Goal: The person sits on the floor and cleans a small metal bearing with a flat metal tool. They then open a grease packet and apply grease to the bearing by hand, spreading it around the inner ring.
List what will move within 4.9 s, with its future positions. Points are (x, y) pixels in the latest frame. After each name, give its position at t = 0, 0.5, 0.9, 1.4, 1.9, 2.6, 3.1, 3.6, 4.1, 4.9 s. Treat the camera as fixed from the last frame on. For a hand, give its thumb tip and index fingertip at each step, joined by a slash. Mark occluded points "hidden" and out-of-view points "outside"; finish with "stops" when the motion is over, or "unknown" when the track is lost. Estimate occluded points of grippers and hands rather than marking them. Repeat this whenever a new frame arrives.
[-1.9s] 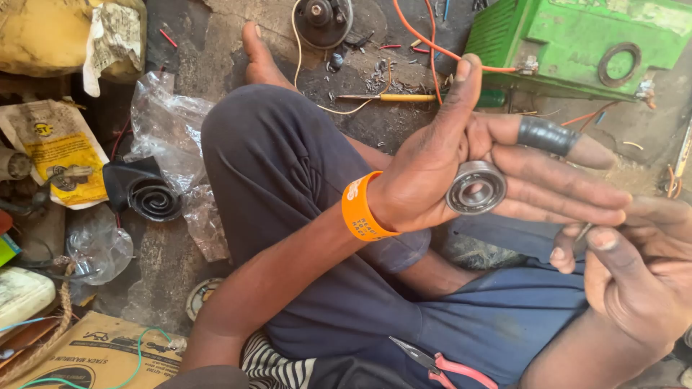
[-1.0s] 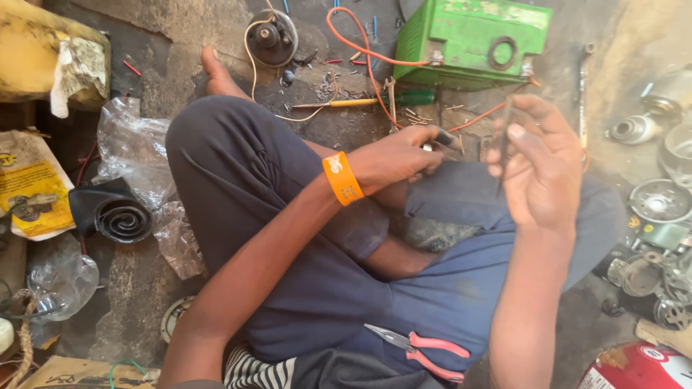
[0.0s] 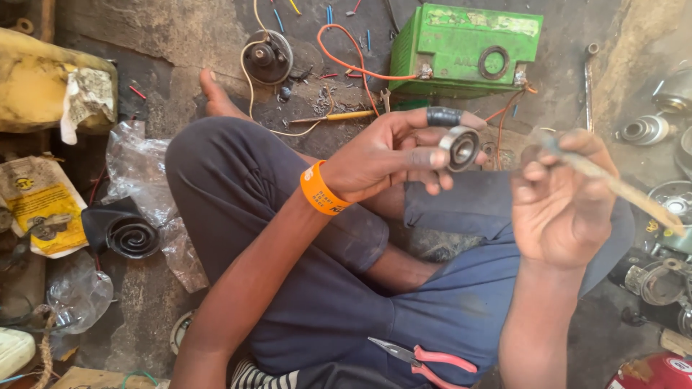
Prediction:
small metal ball bearing: (461, 149) (463, 152) (458, 148) (448, 158) (442, 143) (409, 114) (409, 116) (410, 119) (413, 121) (413, 126)
flat blue metal blade: (611, 184) (545, 190) (535, 187) (532, 184) (533, 177) (546, 109) (572, 105) (563, 107) (560, 96) (545, 105)
left hand: (444, 155)/(476, 122) (447, 168)/(477, 129) (446, 160)/(478, 127) (442, 141)/(448, 169) (429, 118)/(435, 158) (402, 94)/(408, 124) (404, 98)/(408, 124) (406, 101)/(408, 124) (409, 104)/(412, 125) (410, 108)/(413, 127)
right hand: (589, 181)/(567, 152) (513, 158)/(514, 143) (497, 155)/(498, 145) (490, 161)/(488, 150) (506, 166)/(497, 151) (537, 93)/(548, 65) (562, 93)/(568, 68) (553, 91)/(568, 65) (550, 82)/(566, 56) (534, 86)/(541, 70)

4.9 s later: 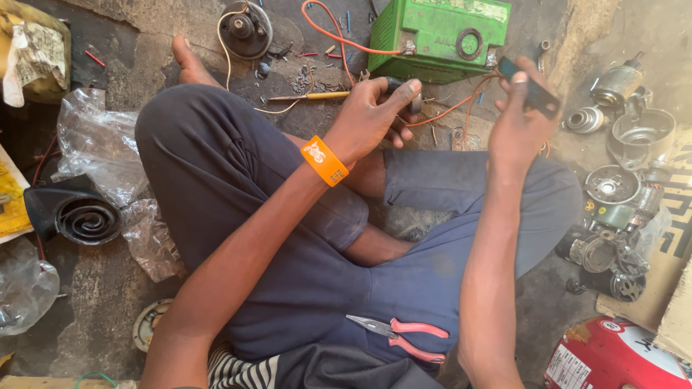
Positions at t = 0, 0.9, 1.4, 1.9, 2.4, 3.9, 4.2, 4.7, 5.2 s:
small metal ball bearing: (415, 103) (412, 104) (420, 97) (427, 102) (435, 113) (429, 112) (429, 111) (430, 110) (432, 116)
flat blue metal blade: (529, 88) (571, 117) (527, 124) (529, 112) (519, 116) (520, 118) (518, 124) (511, 125) (528, 120)
left hand: (415, 83)/(413, 105) (413, 85)/(409, 105) (409, 86)/(420, 100) (408, 90)/(439, 94) (420, 100)/(441, 98) (434, 140)/(442, 87) (432, 139)/(439, 87) (434, 140)/(438, 87) (437, 146)/(446, 95)
right hand: (522, 69)/(524, 57) (545, 108)/(538, 102) (507, 125)/(507, 123) (512, 102)/(500, 98) (489, 108)/(498, 91) (496, 105)/(500, 92) (490, 110)/(491, 98) (486, 115)/(483, 108) (495, 107)/(506, 103)

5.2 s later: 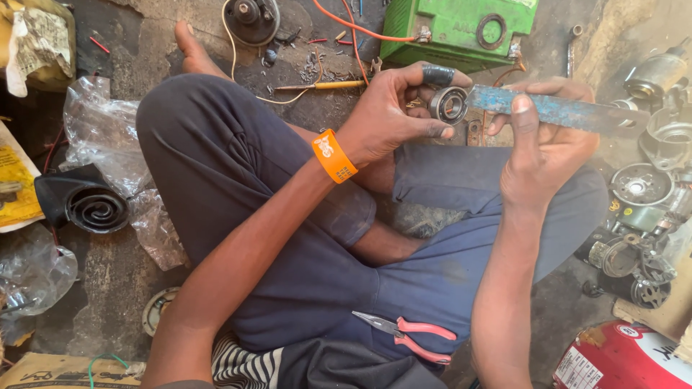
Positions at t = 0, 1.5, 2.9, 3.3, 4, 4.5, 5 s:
small metal ball bearing: (450, 105) (451, 110) (468, 116) (475, 122) (468, 121) (471, 118) (472, 107)
flat blue metal blade: (558, 111) (551, 114) (573, 108) (590, 133) (556, 166) (545, 166) (548, 137)
left hand: (454, 138)/(467, 82) (453, 141)/(466, 85) (463, 147)/(477, 94) (464, 148)/(490, 100) (454, 150)/(476, 96) (462, 145)/(474, 91) (473, 138)/(478, 82)
right hand: (521, 96)/(534, 92) (515, 105)/(526, 103) (535, 103)/(575, 92) (545, 120)/(582, 111) (522, 134)/(560, 146) (519, 131)/(549, 151) (530, 112)/(556, 118)

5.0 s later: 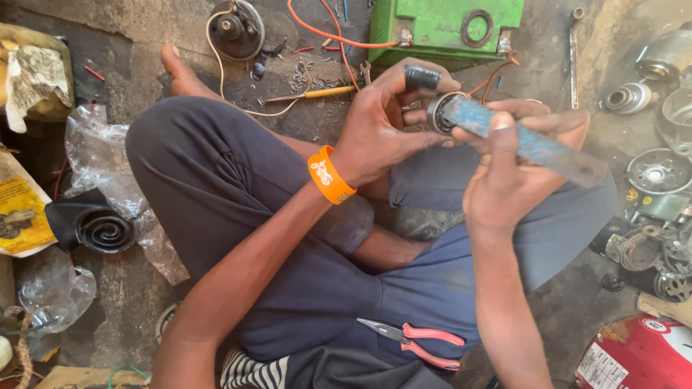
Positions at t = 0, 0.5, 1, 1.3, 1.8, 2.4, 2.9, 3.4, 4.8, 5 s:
small metal ball bearing: (447, 112) (444, 115) (444, 114) (447, 116) (444, 115) (440, 118) (453, 121) (446, 127) (427, 124) (427, 124)
flat blue metal blade: (524, 140) (535, 136) (528, 140) (533, 137) (529, 137) (524, 123) (613, 101) (540, 79) (560, 91) (542, 92)
left hand: (450, 144)/(450, 87) (445, 141)/(455, 90) (444, 138)/(457, 89) (448, 140)/(460, 91) (443, 141)/(455, 91) (443, 147)/(462, 95) (441, 152)/(467, 92) (436, 156)/(461, 97) (427, 151)/(445, 97) (428, 152)/(448, 96)
right hand: (503, 116)/(533, 120) (510, 109)/(540, 126) (500, 110)/(537, 123) (510, 107)/(543, 123) (499, 109)/(530, 124) (494, 106)/(526, 105) (604, 90)/(614, 80) (529, 75)/(533, 57) (591, 84)/(563, 75) (582, 85)/(553, 78)

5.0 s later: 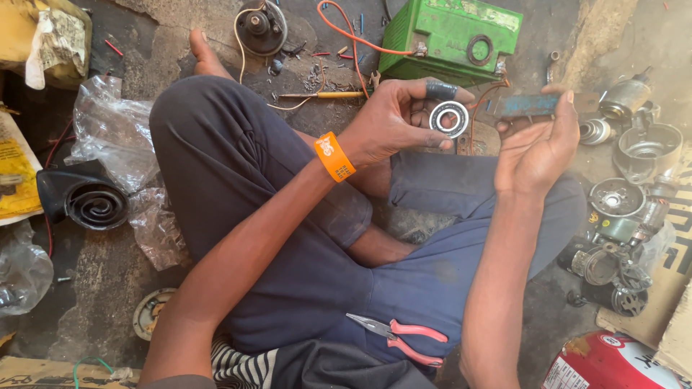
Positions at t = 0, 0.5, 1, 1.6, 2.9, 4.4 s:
small metal ball bearing: (449, 120) (447, 108) (448, 113) (449, 118) (445, 106) (409, 58)
flat blue metal blade: (541, 105) (478, 125) (473, 127) (468, 125) (475, 121) (507, 110)
left hand: (448, 145)/(468, 97) (449, 136)/(460, 88) (447, 138)/(456, 98) (454, 146)/(451, 95) (443, 124)/(463, 89) (423, 79)/(410, 39)
right hand: (575, 100)/(550, 93) (473, 117)/(465, 105) (472, 120)/(469, 107) (466, 120)/(446, 97) (472, 110)/(477, 100) (513, 94)/(494, 77)

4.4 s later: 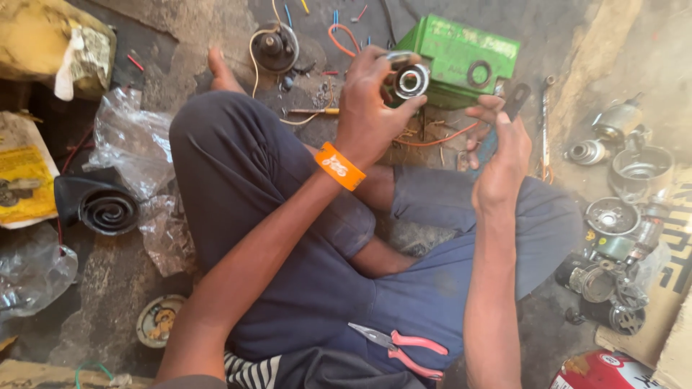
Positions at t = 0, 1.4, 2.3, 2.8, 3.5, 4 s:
small metal ball bearing: (410, 81) (427, 127) (432, 125) (435, 124) (419, 118) (422, 129)
flat blue metal blade: (498, 130) (557, 96) (528, 112) (485, 134) (449, 148) (421, 160)
left hand: (422, 100)/(411, 65) (424, 133)/(430, 108) (433, 141)/(438, 111) (439, 143)/(441, 112) (427, 134)/(413, 126) (432, 145)/(421, 128)
right hand: (504, 116)/(487, 100) (562, 108)/(567, 83) (535, 111)/(567, 82) (499, 134)/(499, 111) (485, 117)/(488, 103) (439, 148)/(442, 132)

